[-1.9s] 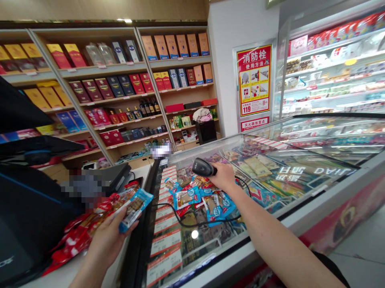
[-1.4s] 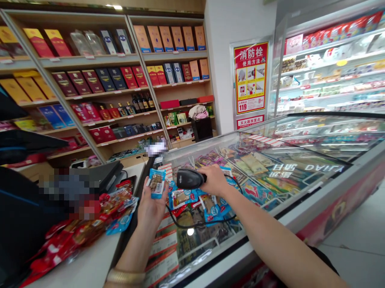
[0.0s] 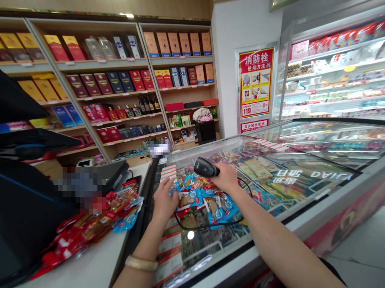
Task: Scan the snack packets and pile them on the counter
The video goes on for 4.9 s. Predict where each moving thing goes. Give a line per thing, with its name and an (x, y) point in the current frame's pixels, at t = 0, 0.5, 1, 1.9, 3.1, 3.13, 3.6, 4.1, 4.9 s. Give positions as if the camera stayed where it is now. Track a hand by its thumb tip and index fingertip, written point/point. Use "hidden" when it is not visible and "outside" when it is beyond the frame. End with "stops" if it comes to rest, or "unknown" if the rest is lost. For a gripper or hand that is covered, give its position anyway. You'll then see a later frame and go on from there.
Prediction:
black barcode scanner: (205, 168) (204, 170) (204, 170) (190, 187) (209, 164) (209, 164) (206, 167) (205, 168) (202, 171)
red snack packet: hidden hidden (146, 184) (163, 186) (184, 182) (184, 182) (184, 182) (184, 182) hidden
clear snack packet: hidden hidden hidden hidden hidden hidden hidden (133, 186) (165, 176)
left hand: (175, 192)/(177, 180) (140, 202)/(130, 204) (150, 183)/(140, 175) (167, 186)/(165, 175) (176, 190)/(181, 179) (171, 190)/(175, 179) (141, 200)/(139, 195) (126, 191)/(128, 192) (152, 185)/(152, 181)
right hand: (210, 175)/(210, 171) (209, 177)/(209, 174) (209, 176)/(209, 173) (196, 192)/(194, 185) (212, 172)/(213, 168) (212, 172)/(213, 168) (209, 174)/(210, 171) (211, 175)/(210, 171) (205, 179)/(206, 174)

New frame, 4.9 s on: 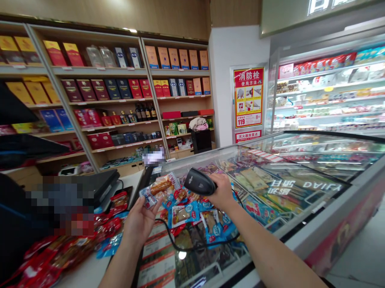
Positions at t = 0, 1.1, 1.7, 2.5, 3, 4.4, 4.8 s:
black barcode scanner: (200, 182) (199, 185) (192, 192) (202, 178) (206, 175) (204, 178) (203, 179)
clear snack packet: (160, 188) (159, 194) (163, 194) (163, 191) (180, 196) (184, 195) (184, 195)
blue snack packet: (111, 242) (111, 242) (111, 242) (111, 242) (111, 242) (143, 215) (142, 206)
left hand: (146, 197)/(146, 193) (150, 200)/(150, 194) (157, 198)/(157, 193) (160, 195)/(160, 189) (175, 200)/(176, 191) (147, 210)/(137, 210) unknown
right hand: (202, 191)/(203, 185) (202, 192)/(202, 187) (199, 198)/(196, 192) (204, 187)/(206, 183) (209, 183)/(210, 180) (208, 185)/(207, 182) (208, 186)/(207, 183)

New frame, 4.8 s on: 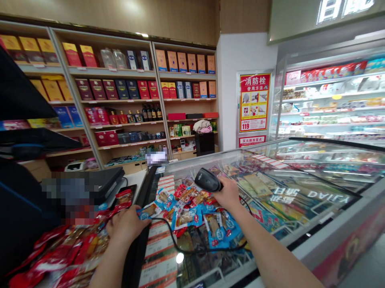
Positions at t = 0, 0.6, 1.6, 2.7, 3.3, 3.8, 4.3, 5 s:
black barcode scanner: (208, 181) (204, 184) (195, 192) (205, 182) (205, 181) (204, 182) (203, 183) (197, 190)
blue snack packet: (147, 204) (146, 190) (169, 191) (174, 203) (174, 203) (174, 203) (174, 203) hidden
red snack packet: hidden hidden hidden outside (93, 276) (106, 247) (118, 220) (160, 191)
right hand: (212, 188)/(211, 186) (207, 192)/(208, 188) (200, 199)/(201, 195) (210, 190)/(210, 187) (210, 190)/(209, 185) (209, 191)/(209, 186) (209, 191)/(208, 187) (203, 198)/(201, 191)

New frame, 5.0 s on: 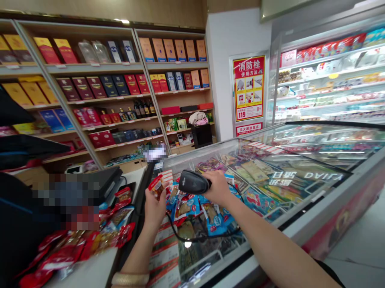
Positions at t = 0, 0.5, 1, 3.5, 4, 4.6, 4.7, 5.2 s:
black barcode scanner: (194, 182) (190, 189) (194, 181) (201, 173) (201, 174) (201, 175) (200, 176) (191, 191)
red snack packet: (156, 187) (162, 188) (161, 186) (180, 193) (180, 193) (180, 193) (180, 193) hidden
red snack packet: (113, 238) (113, 238) (113, 238) (154, 219) (156, 218) (150, 196) (151, 197) (150, 191)
left hand: (165, 188)/(159, 186) (168, 191)/(163, 189) (166, 190)/(163, 186) (161, 221)/(159, 201) (153, 226)/(158, 220) (144, 193)/(144, 192) (146, 194)/(147, 192) (153, 193)/(148, 194)
right hand: (199, 189)/(198, 183) (197, 195)/(193, 188) (200, 188)/(199, 181) (206, 181)/(206, 178) (206, 182)/(206, 178) (207, 182)/(206, 180) (205, 184)/(205, 181) (198, 196)/(196, 190)

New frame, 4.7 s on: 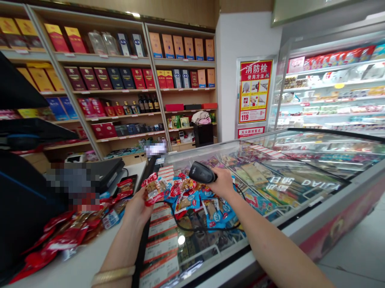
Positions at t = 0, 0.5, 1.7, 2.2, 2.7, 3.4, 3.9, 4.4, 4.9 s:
black barcode scanner: (202, 173) (193, 187) (207, 167) (207, 167) (205, 170) (204, 171) (195, 182) (199, 176) (199, 175)
red snack packet: (154, 189) (152, 184) (184, 188) (186, 188) (186, 188) (186, 188) hidden hidden hidden
small red and yellow snack packet: hidden hidden hidden hidden hidden (144, 180) (161, 187) (168, 182) (165, 175)
left hand: (148, 186)/(149, 184) (154, 186)/(150, 187) (178, 186)/(184, 185) (166, 185)/(165, 176) (140, 200)/(137, 195) (136, 184)/(134, 178) (160, 186)/(162, 177) (164, 185)/(167, 175) (163, 183)/(161, 175)
right hand: (206, 181)/(206, 178) (199, 192)/(197, 187) (209, 175)/(211, 172) (209, 176)/(210, 172) (209, 177)/(209, 174) (207, 178)/(208, 176) (202, 187)/(199, 180) (203, 183)/(203, 177) (203, 183)/(203, 178)

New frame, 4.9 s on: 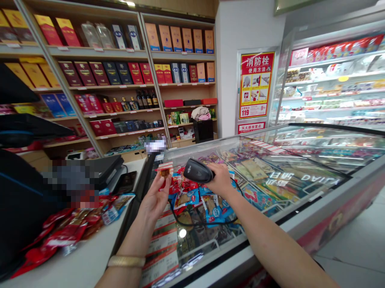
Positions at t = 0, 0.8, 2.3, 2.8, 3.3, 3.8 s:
small red and yellow snack packet: (164, 171) (161, 180) (182, 182) (184, 187) stops
left hand: (162, 179)/(160, 171) (157, 179)/(156, 177) (184, 184)/(184, 177) (140, 189)/(136, 186) (130, 199)/(114, 190) (142, 179)/(125, 165)

